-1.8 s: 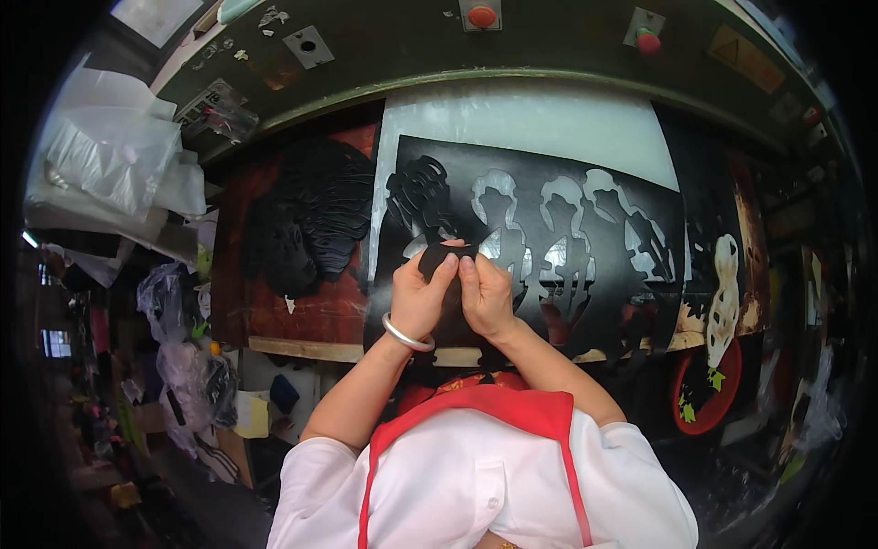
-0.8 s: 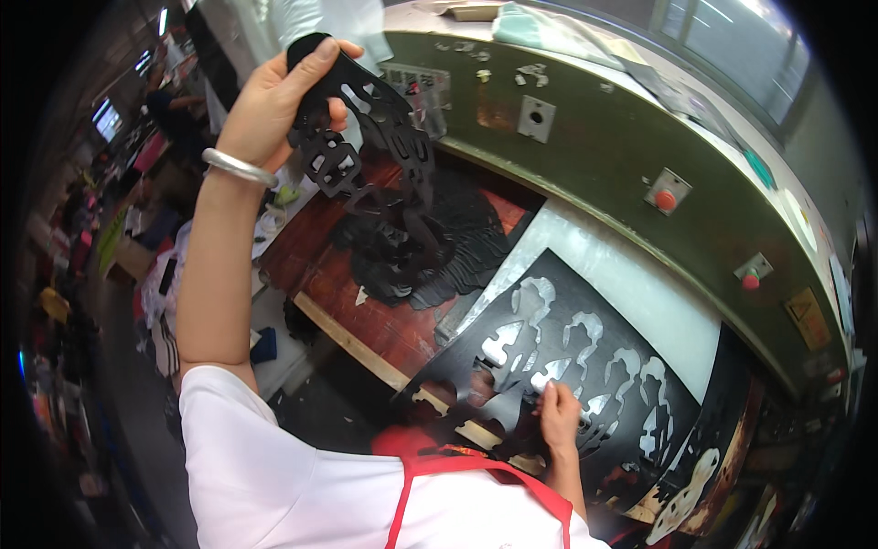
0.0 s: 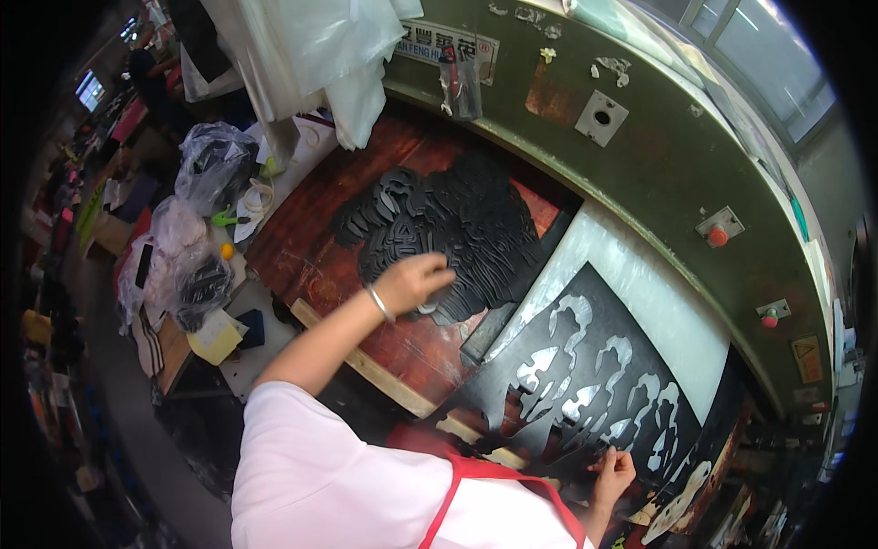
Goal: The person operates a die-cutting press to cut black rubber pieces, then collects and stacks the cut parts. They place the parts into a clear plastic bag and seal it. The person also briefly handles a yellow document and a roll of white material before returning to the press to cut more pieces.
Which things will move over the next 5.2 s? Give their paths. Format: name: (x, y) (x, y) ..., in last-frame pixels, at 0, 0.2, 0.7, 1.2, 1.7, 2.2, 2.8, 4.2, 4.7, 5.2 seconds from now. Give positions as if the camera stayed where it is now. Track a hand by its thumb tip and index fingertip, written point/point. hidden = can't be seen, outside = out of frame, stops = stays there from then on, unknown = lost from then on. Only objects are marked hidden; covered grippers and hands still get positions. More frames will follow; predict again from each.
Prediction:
black rubber sheet with cutouts: (583, 384) (580, 384) (558, 382) (598, 531) outside outside outside (259, 534) stops
left hand: (438, 278)/(458, 275) (440, 302)/(448, 282) (496, 374)/(481, 346) (558, 443)/(577, 432) outside outside outside outside outside outside
right hand: (613, 448)/(607, 461) (651, 461)/(642, 473) (654, 464)/(658, 461) outside outside outside (152, 497)/(148, 490) (245, 486)/(243, 478) (289, 529)/(288, 526) outside

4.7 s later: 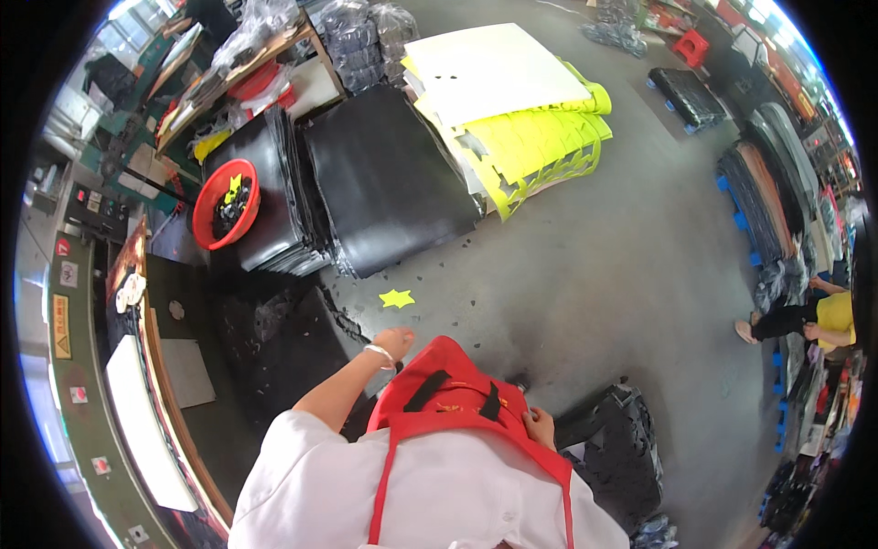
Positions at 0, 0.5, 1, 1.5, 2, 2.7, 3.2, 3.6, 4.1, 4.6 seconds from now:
black rubber sheet: (388, 178) (388, 178) (377, 174) (391, 179) (399, 181) (381, 156) (338, 104) (184, 276) (223, 541) (92, 429)
left hand: (414, 342)/(413, 340) (402, 322)/(403, 319) (361, 275)/(360, 274) (363, 280)/(355, 287) (358, 293)/(349, 297) (368, 236)/(367, 249) (296, 163)/(272, 177) (214, 356)/(213, 355) outside unknown
right hand: (525, 413)/(532, 408) (495, 327)/(503, 321) (494, 345)/(511, 339) (477, 370)/(501, 378) (472, 369)/(494, 377) (478, 327)/(497, 332) (522, 215)/(531, 210) (319, 270)/(281, 253) (288, 404)/(288, 413) (172, 381)/(177, 384)

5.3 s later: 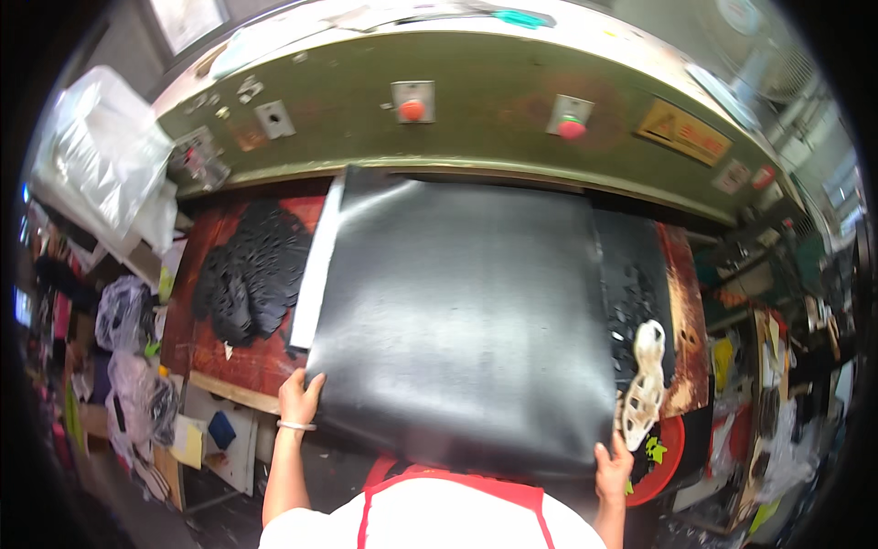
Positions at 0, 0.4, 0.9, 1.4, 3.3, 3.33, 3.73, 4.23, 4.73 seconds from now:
black rubber sheet: (464, 316) (465, 319) (473, 334) (457, 325) (452, 275) (454, 278) (460, 279) (477, 265) (477, 265)
white sole-shaped cutting die: (643, 384) (643, 384) (643, 384) (643, 384) (643, 375) (643, 373) (540, 309) (371, 252) (378, 224)
red wooden sliding press table: (439, 336) (439, 336) (439, 336) (439, 336) (439, 336) (439, 336) (439, 336) (439, 336) (374, 269)
left hand: (320, 376)/(309, 381) (313, 334)/(307, 337) (330, 394)/(333, 389) (311, 260)/(304, 253) (303, 284)/(293, 278) (304, 284)/(294, 278) (334, 308)/(323, 296) (340, 309)/(334, 292) (333, 274)/(329, 255)
right hand: (596, 448)/(607, 424) (627, 410)/(635, 391) (633, 397)/(637, 390) (608, 311)/(625, 305) (669, 407)/(638, 373) (668, 403)/(642, 370) (539, 382)/(549, 329) (352, 308)/(370, 260) (501, 211)/(537, 197)

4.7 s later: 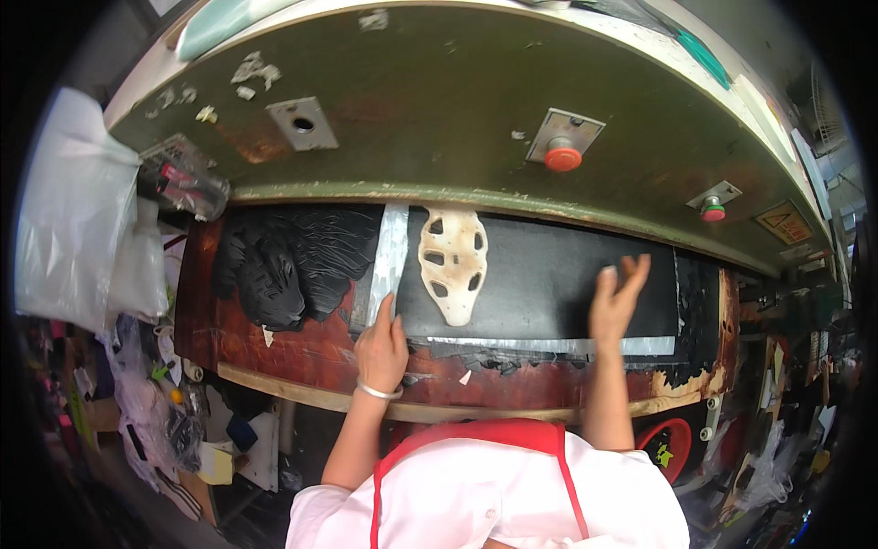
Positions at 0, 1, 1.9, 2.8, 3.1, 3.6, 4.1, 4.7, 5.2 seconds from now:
black rubber sheet: (542, 274) (542, 274) (542, 274) (542, 274) (542, 274) (542, 274) (542, 274) (542, 274) (517, 317)
white sole-shaped cutting die: (453, 258) hidden (454, 284) (518, 280) (510, 239) (510, 239) (510, 239) (502, 289) (618, 342)
red wooden sliding press table: (473, 350) (554, 285) (477, 398) (475, 364) (479, 322) (493, 290) (555, 285) (458, 374) (458, 374)
left hand: (398, 324)/(390, 298) (393, 289)/(387, 292) (399, 351)/(398, 334) (393, 314)/(395, 297) (396, 314)/(392, 296) (399, 279)/(399, 275) (394, 322)/(382, 316) (384, 330)/(372, 323) (384, 401)/(370, 389)
right hand: (609, 269)/(645, 255) (544, 325)/(549, 324) (449, 358)/(490, 291) (519, 316)/(565, 267) (680, 221)/(718, 225) (649, 232)/(696, 233) (556, 339)/(556, 340) (478, 349)/(513, 298) (586, 393)/(631, 358)

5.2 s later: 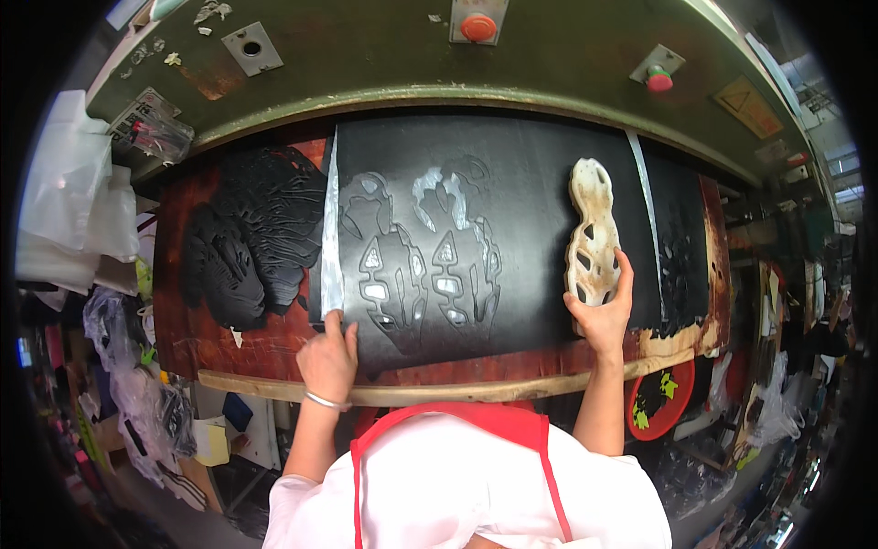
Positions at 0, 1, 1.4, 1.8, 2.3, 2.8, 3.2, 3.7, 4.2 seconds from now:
black rubber sheet: (487, 236) (500, 235) (499, 249) (495, 230) (480, 213) (448, 216) (411, 239) stops
white sole-shaped cutting die: (593, 233) (593, 253) stops
black cut rubber pieces: (460, 254) (308, 93) (298, 184) (346, 223) (97, 177) (112, 213) (158, 214) (277, 246) hidden
left hand: (351, 329)/(336, 317) (228, 56)/(257, 56) (366, 259)/(372, 235) (282, 203)/(310, 206) unknown
right hand: (569, 296)/(613, 253) (497, 329)/(472, 330) (451, 364)/(442, 374) (431, 336)/(416, 332) (438, 346)/(440, 352) (425, 374)/(431, 366) (324, 392)/(327, 382) (305, 376)/(309, 367) (161, 410)/(174, 392)

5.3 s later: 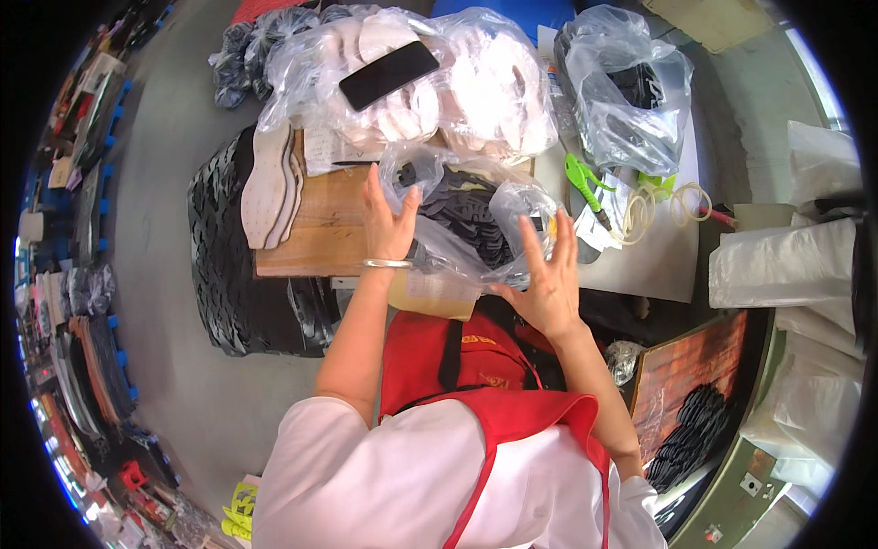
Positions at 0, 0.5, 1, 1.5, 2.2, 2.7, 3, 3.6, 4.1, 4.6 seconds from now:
stack of black cut rubber pieces: (679, 453) (679, 453) (679, 453) (679, 453) (678, 457) (689, 457) (690, 455) (755, 432) (742, 383) (440, 206)
clear plastic bag of black parts: (464, 222) (475, 227) (469, 225) (523, 255) (529, 266) (534, 274) (537, 279) (537, 279) (537, 279) (498, 242)
left hand: (421, 193)/(372, 166) (416, 231)/(396, 194) (422, 203)/(429, 193) (495, 214)/(511, 202) (637, 455)/(663, 472) (672, 464)/(682, 472) (669, 465)/(684, 479) (743, 451)/(788, 419) (711, 394)/(811, 338) (401, 212)/(321, 176)
right hand: (503, 285)/(528, 218) (535, 281)/(570, 269) (482, 283)/(492, 246) (575, 377)/(587, 363) (640, 485)/(638, 476) (650, 488)/(654, 482) (678, 479)/(682, 467) (683, 484)/(690, 476) (648, 361)/(652, 343) (536, 265)/(563, 267)

